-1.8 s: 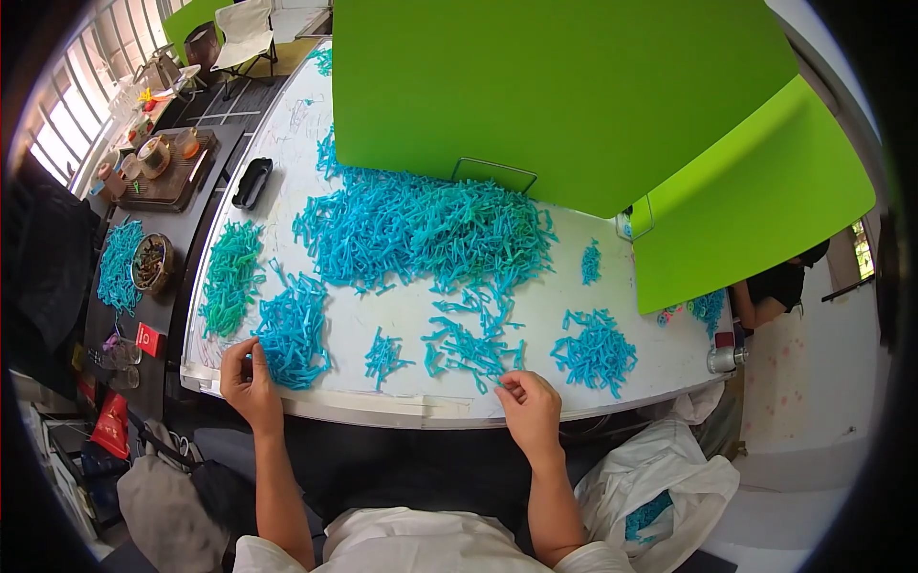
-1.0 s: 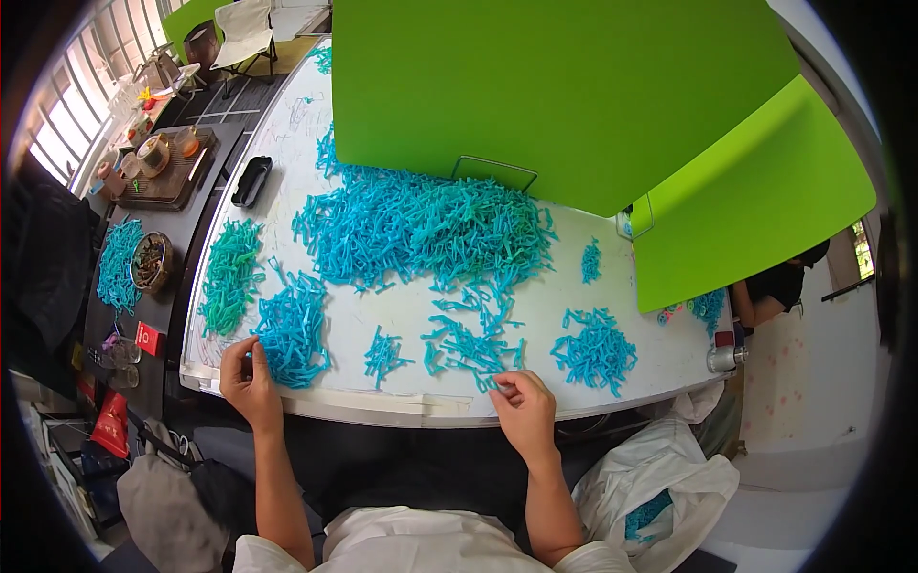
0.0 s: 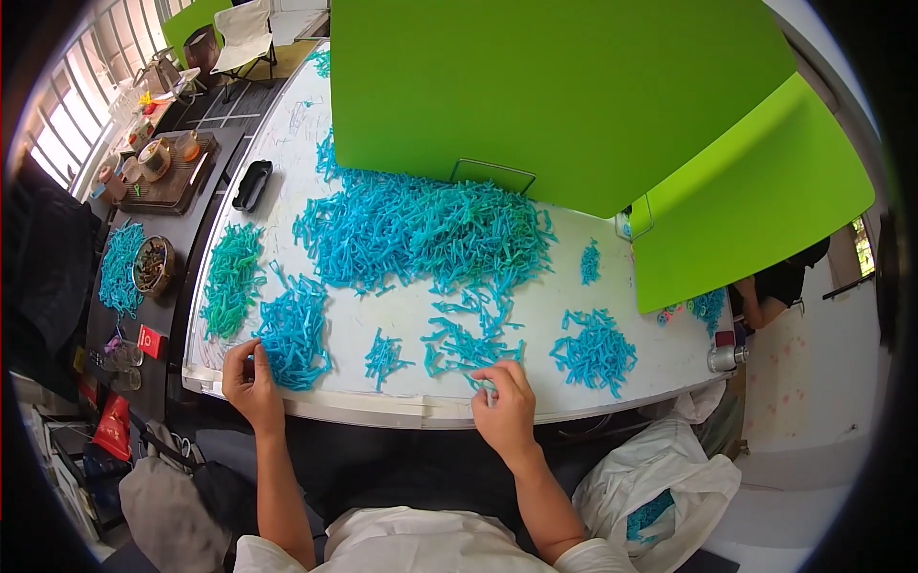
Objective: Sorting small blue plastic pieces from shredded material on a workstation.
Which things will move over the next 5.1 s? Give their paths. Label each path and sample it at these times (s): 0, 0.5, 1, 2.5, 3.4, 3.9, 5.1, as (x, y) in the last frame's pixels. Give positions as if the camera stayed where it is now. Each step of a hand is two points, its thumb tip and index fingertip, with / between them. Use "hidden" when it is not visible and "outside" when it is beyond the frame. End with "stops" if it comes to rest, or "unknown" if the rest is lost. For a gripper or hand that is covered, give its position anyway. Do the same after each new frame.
small teal plastic piece: (473, 377) (460, 371) (493, 368) (676, 360) (684, 367) stops
right hand: (481, 385)/(480, 376) (456, 376)/(462, 364) (492, 369)/(498, 360) (681, 364)/(680, 353) (685, 373)/(685, 362) stops

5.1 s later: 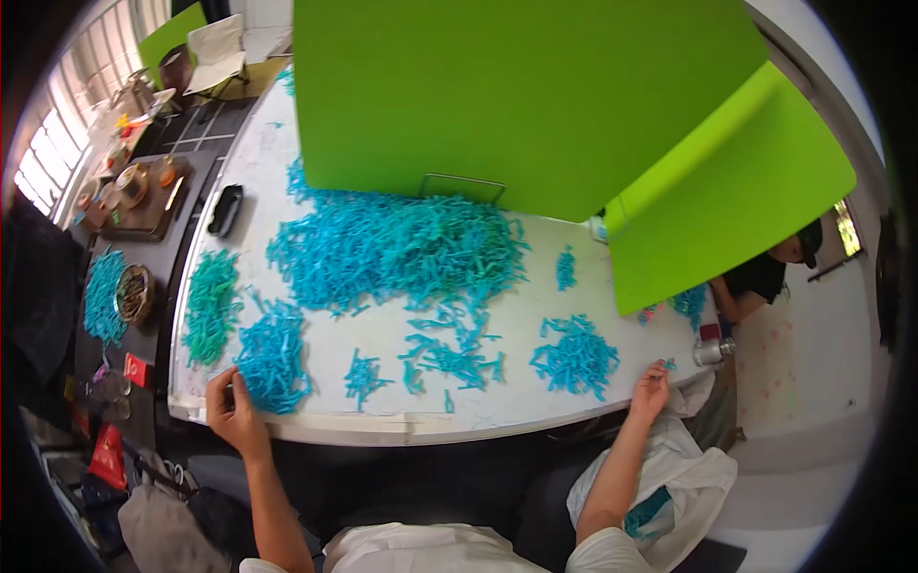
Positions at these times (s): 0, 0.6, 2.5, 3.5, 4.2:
small teal plastic piece: (668, 364) (664, 365) (663, 368) (515, 398) (493, 402)
right hand: (668, 372)/(671, 360) (665, 371)/(668, 359) (667, 371)/(669, 362) (505, 399)/(506, 389) (501, 405)/(509, 387)

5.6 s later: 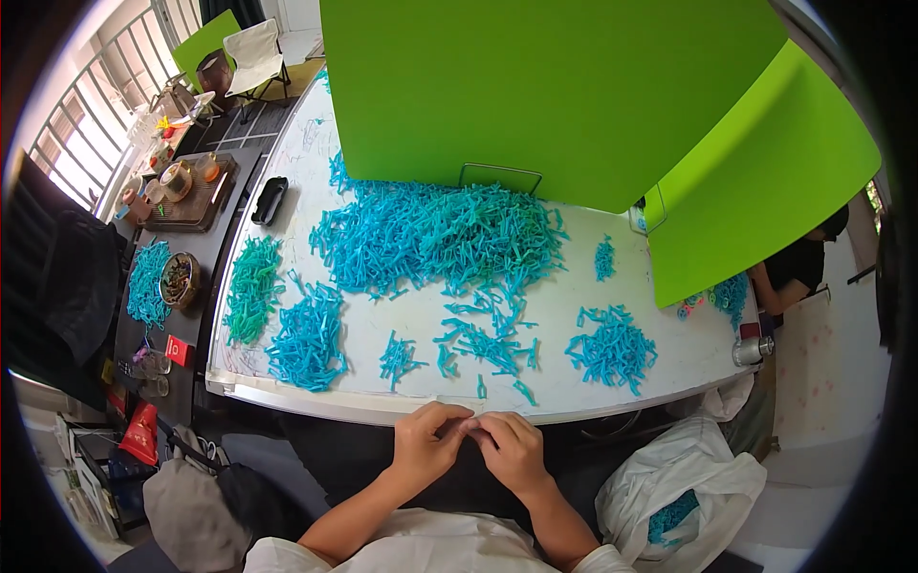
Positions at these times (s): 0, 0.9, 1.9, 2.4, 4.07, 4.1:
small blue-green plastic piece: hidden (495, 396) (494, 394) (471, 401) (461, 413) (461, 415)
left hand: (471, 419)/(467, 413) (450, 380)/(451, 361) (442, 397)/(446, 390) (456, 414)/(458, 409) (450, 423)/(450, 423) (453, 424)/(452, 424)
right hand: (474, 432)/(479, 421) (495, 403)/(501, 397) (489, 400)/(495, 393) (477, 407)/(470, 399) (463, 417)/(457, 412) (465, 419)/(462, 412)

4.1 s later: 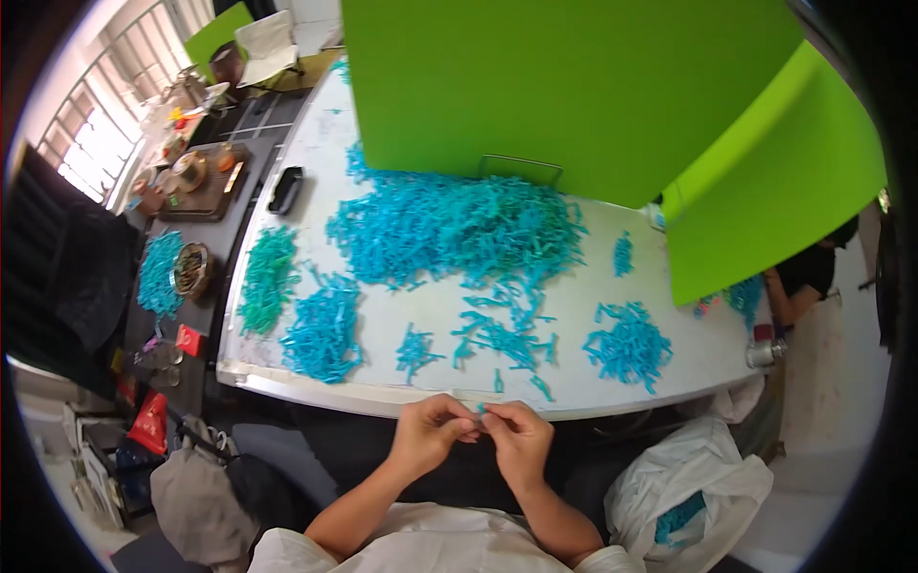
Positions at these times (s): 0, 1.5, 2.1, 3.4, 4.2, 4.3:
small teal plastic piece: (542, 387) (542, 387) (542, 387) (531, 407) (537, 391) (537, 390)
small blue-green plastic piece: (480, 410) (480, 399) (580, 394) (578, 385) stops
left hand: (471, 418)/(470, 418) (478, 409)/(475, 409) (439, 396)/(444, 394) (459, 392)/(463, 387) (468, 379)/(474, 372) (462, 380)/(469, 374)
right hand: (483, 413)/(481, 407) (477, 412)/(482, 397) (569, 398)/(576, 390) (526, 415)/(524, 398) (530, 398)/(539, 384) (530, 398)/(539, 384)

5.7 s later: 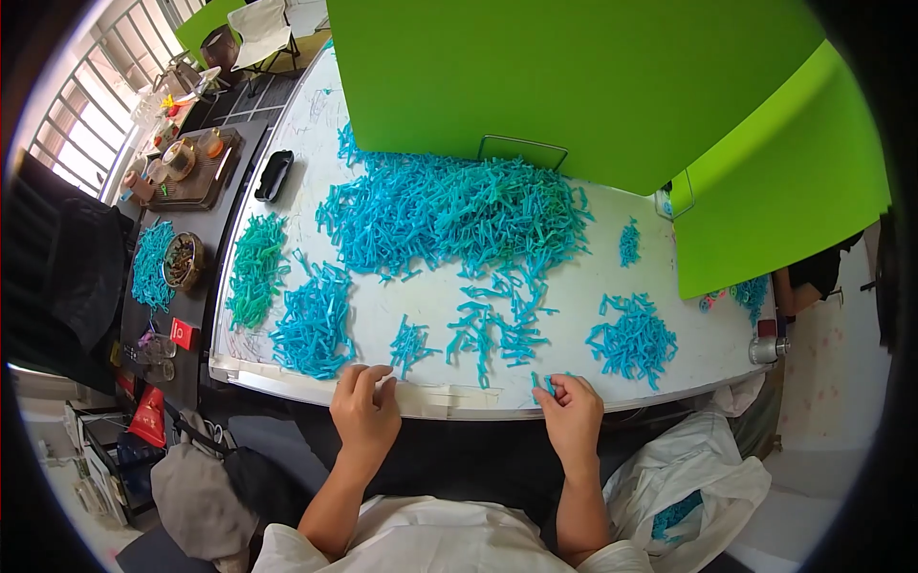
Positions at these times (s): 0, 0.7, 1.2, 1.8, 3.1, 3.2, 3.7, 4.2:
small teal plastic piece: (541, 382) (510, 379) (545, 372) (518, 384) hidden hidden hidden hidden
left hand: (388, 381)/(386, 374) (390, 380)/(391, 375) (385, 378)/(385, 373) (382, 376)/(384, 371) (489, 289)/(486, 287) (459, 326)/(450, 319) (473, 393)/(479, 385) (487, 401)/(489, 398)
right hand: (540, 391)/(553, 383) (501, 386)/(516, 379) (539, 376)/(549, 366) (509, 387)/(519, 382) (518, 388)/(526, 380) (518, 387)/(527, 381) (511, 389)/(501, 378) (508, 393)/(499, 386)

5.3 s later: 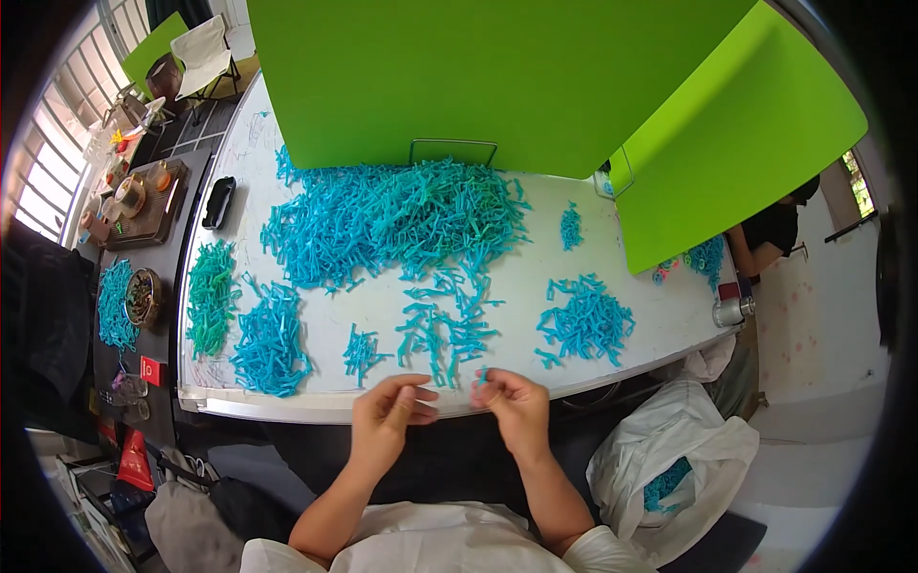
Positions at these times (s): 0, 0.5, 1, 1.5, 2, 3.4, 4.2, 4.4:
small turquoise plastic piece: (483, 377) (528, 374) stops
small teal plastic piece: hidden hidden hidden hidden (452, 369) (445, 383) (439, 401) (437, 407)
left hand: (409, 386)/(426, 381) (387, 384)/(396, 380) (408, 353)/(408, 345) (432, 272)/(438, 272) (400, 326)/(398, 318) (432, 395)/(434, 390) (435, 409)/(432, 409) (434, 420)/(434, 420)
right hand: (479, 387)/(477, 376) (544, 369)/(523, 367) (524, 367)/(534, 356) (481, 384)/(488, 380) (451, 382)/(460, 369) (453, 383)/(440, 378) (444, 402)/(441, 394) (441, 412)/(438, 402)

